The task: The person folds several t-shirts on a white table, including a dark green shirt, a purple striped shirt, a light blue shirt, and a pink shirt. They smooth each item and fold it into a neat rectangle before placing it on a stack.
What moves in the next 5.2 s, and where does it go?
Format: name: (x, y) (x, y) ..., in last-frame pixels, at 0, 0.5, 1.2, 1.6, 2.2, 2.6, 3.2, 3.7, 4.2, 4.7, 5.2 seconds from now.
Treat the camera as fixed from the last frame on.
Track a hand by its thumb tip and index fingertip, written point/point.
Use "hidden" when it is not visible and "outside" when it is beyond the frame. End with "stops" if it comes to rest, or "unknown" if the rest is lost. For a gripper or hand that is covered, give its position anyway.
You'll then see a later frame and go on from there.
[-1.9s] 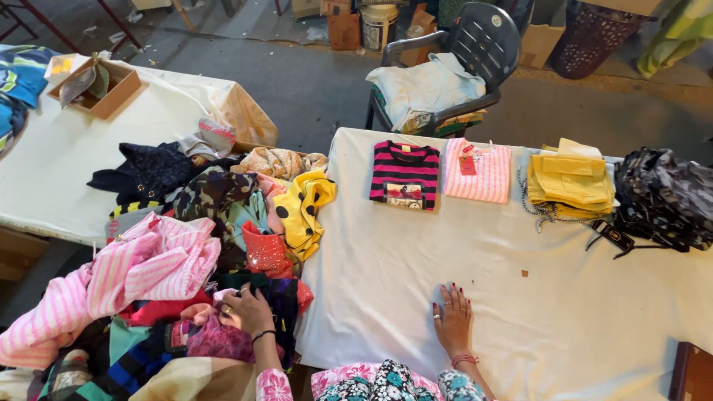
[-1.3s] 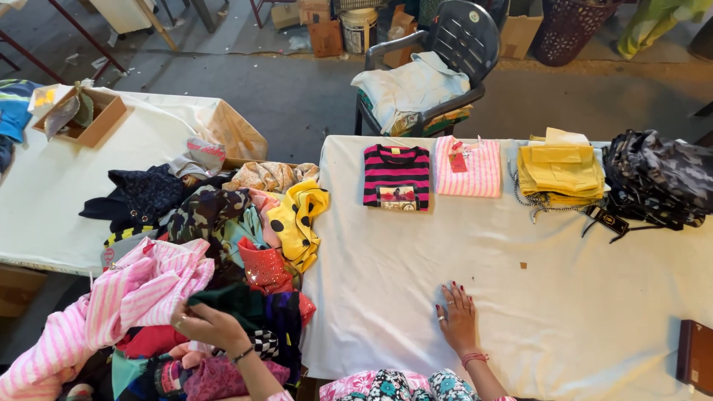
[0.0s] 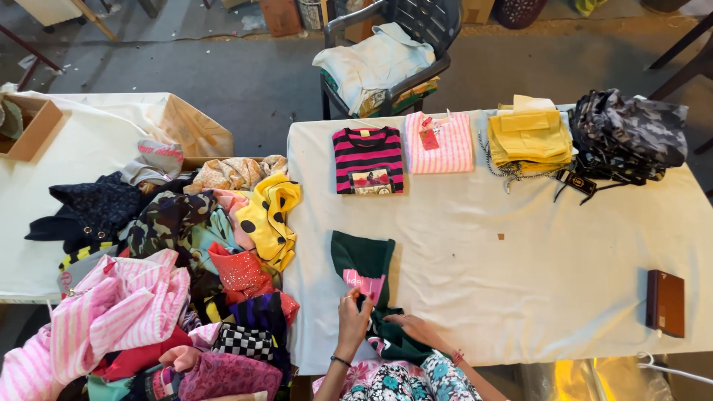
dark green Donut Worry t-shirt: (368, 284) (381, 288) (359, 258) (352, 262) (342, 309) (397, 266) (400, 239) (400, 255) (401, 263) stops
left hand: (368, 297)/(356, 287) (378, 274)/(375, 269) (418, 345)/(404, 289) (388, 333)/(394, 313) (277, 317)/(275, 304) (313, 250)/(321, 234) (321, 279)/(322, 279) (342, 306)/(314, 298) (337, 320)/(331, 309) (359, 290)/(342, 270) (357, 289)/(344, 270)
right hand: (391, 330)/(385, 314) (409, 322)/(398, 310) (408, 318)/(409, 299) (394, 313)/(389, 294) (438, 292)/(430, 282) (491, 249)/(490, 240) (488, 289)/(481, 281) (477, 301)/(477, 295) (486, 316)/(485, 307) (424, 298)/(423, 270) (456, 268)/(468, 243)

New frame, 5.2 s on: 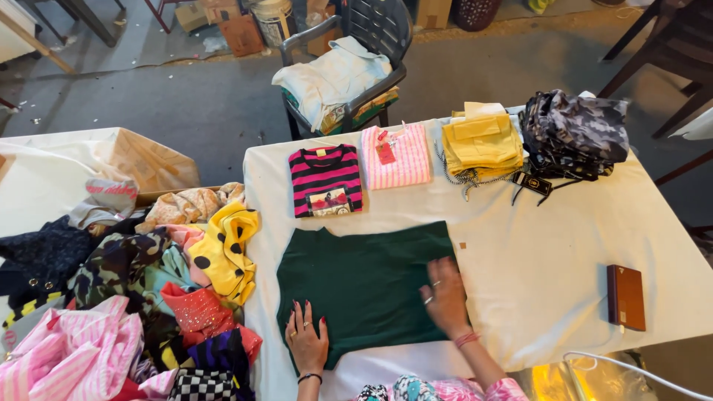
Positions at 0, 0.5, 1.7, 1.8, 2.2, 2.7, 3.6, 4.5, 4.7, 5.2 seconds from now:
dark green Donut Worry t-shirt: (370, 290) (373, 289) (377, 287) (376, 293) (375, 295) (371, 293) (377, 302) (377, 303) (376, 298) (377, 290)
left hand: (323, 320)/(308, 303) (329, 313)/(312, 297) (301, 252)/(301, 244) (300, 264)/(301, 256) (304, 275)/(298, 264) (339, 265)/(314, 245) (319, 308)/(295, 293) (312, 358)/(306, 375) (299, 330)/(301, 348) (317, 308)/(314, 309)
right hand: (422, 289)/(431, 262) (394, 278)/(401, 248) (441, 238)/(438, 232) (442, 248)/(439, 242) (443, 262)/(441, 250) (386, 264)/(393, 238) (440, 282)/(447, 258) (464, 336)/(470, 346) (472, 318)/(470, 330) (463, 302)/(461, 294)

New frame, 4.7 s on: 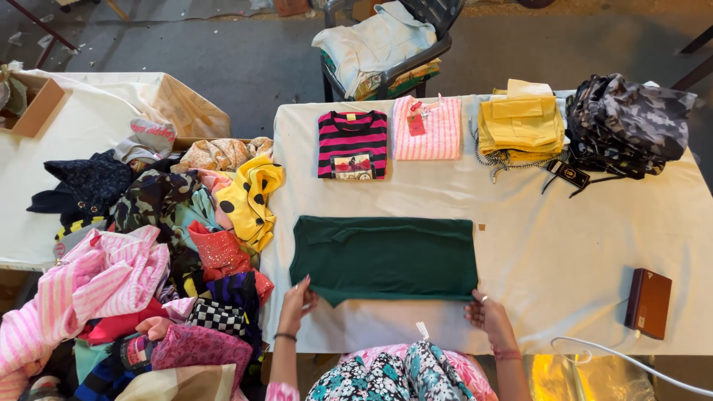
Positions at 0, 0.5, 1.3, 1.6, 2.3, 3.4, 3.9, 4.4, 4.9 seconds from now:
dark green Donut Worry t-shirt: (384, 260) (387, 251) (385, 249) (386, 253) (374, 255) (343, 249) (339, 248) (334, 246) (339, 241)
left hand: (307, 277)/(308, 293) (327, 259)/(324, 260) (349, 276)/(331, 254) (390, 259)/(381, 240) (461, 240)/(453, 230) (311, 222)/(311, 216) (300, 224)/(299, 218) (300, 268)/(283, 267) (318, 267)/(328, 263)
right hand: (476, 292)/(472, 304) (470, 274)/(469, 268) (469, 273)/(489, 264) (464, 284)/(483, 285) (464, 286)/(476, 284) (323, 277)/(319, 274) (301, 288)/(289, 273) (338, 289)/(329, 263) (328, 267)/(324, 251)

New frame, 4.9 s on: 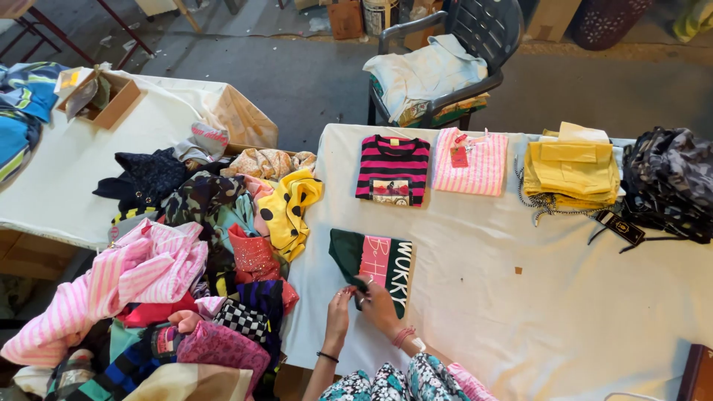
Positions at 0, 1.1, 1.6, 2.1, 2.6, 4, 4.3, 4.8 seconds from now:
dark green Donut Worry t-shirt: (371, 267) (403, 292) (402, 290) (403, 290) (401, 289) (403, 217) (395, 161) (390, 166)
left hand: (347, 290)/(356, 287) (357, 270)/(347, 269) (373, 254)/(365, 256) (390, 272)/(386, 268) (367, 254)/(364, 254) (377, 220)/(374, 195) (379, 162)/(364, 134) (368, 198)/(364, 203)
right hand: (357, 293)/(356, 276) (450, 278)/(453, 269) (447, 282)/(446, 277) (449, 282)/(446, 278) (447, 281)/(444, 277) (438, 223)/(435, 203) (431, 171)/(440, 157) (422, 196)/(427, 198)

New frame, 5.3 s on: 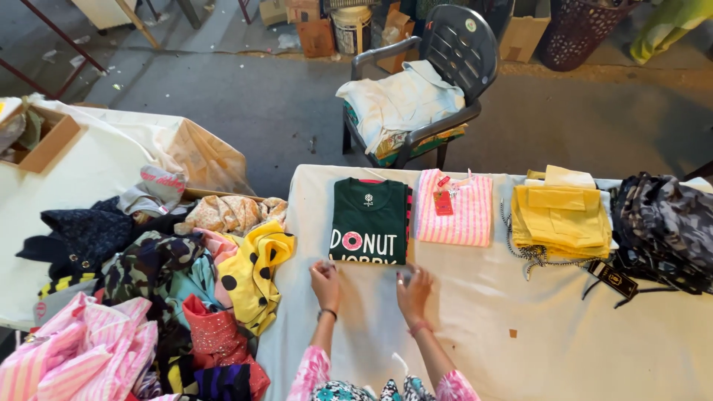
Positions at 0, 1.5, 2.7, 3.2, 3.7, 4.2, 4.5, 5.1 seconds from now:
purple and black striped t-shirt: (223, 383) (361, 387) (397, 364) outside (458, 400) outside outside (415, 329)
left hand: (330, 264)/(323, 261) outside outside outside outside outside (319, 369)/(331, 363) (368, 380)/(358, 382)
right hand: (399, 274)/(409, 265) outside/(455, 381) outside/(470, 398) outside outside outside (535, 391)/(513, 392) outside/(488, 396)

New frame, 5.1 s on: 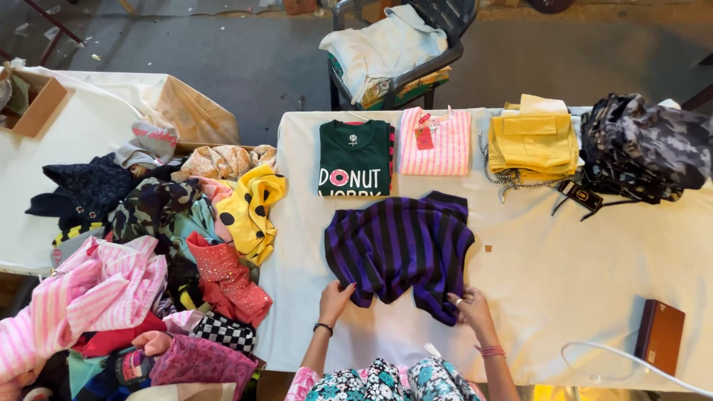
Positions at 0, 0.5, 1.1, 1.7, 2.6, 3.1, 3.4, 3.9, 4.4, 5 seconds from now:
purple and black striped t-shirt: (399, 252) (398, 278) (399, 280) (398, 284) (394, 278) (399, 291) (398, 293) (398, 293) (390, 268) (387, 267)
left hand: (355, 283)/(347, 287) (322, 306)/(319, 314) (319, 318)/(308, 317) (334, 226)/(316, 224) (324, 225)/(322, 222) (322, 270)/(322, 265) (323, 252)/(318, 244) (328, 253)/(322, 253) (334, 227)/(326, 214) (342, 288)/(324, 267)
right hand: (450, 294)/(458, 290) (479, 317)/(475, 319) (477, 342)/(489, 340) (466, 227)/(474, 221) (454, 203)/(459, 200) (471, 266)/(469, 256) (479, 242)/(478, 240) (468, 239)/(472, 233) (452, 229)/(467, 213) (441, 277)/(445, 256)

